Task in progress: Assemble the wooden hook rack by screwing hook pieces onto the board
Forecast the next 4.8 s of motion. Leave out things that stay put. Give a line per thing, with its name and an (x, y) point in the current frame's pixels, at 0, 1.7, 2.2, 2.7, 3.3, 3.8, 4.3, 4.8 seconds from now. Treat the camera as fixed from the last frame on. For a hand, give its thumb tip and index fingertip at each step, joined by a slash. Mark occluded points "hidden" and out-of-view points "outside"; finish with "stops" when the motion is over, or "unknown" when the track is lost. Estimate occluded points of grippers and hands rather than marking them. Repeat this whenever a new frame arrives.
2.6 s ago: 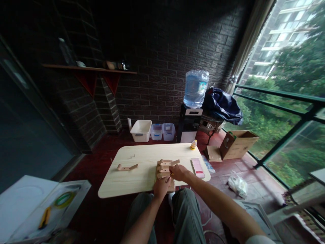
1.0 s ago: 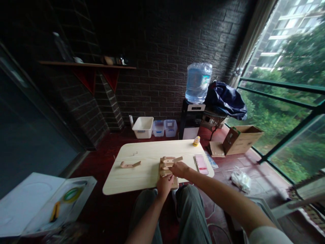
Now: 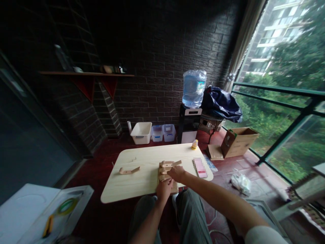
left hand: (172, 181)/(173, 182) (172, 180)/(173, 180) (173, 180)/(173, 181) (173, 181)/(173, 181) (172, 180)/(173, 178) (172, 181)/(173, 181) (173, 180)/(174, 178) (174, 190)/(175, 180)

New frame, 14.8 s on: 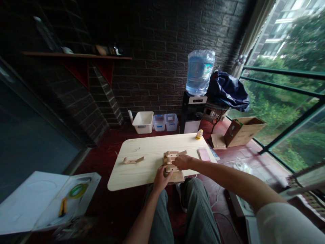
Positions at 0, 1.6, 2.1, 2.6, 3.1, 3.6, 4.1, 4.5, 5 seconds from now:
right hand: (178, 168)/(175, 165) (179, 167)/(176, 167) (179, 167)/(178, 166) (180, 166)/(175, 163) (179, 166)/(173, 161) (178, 165)/(172, 158) (179, 166)/(177, 161) stops

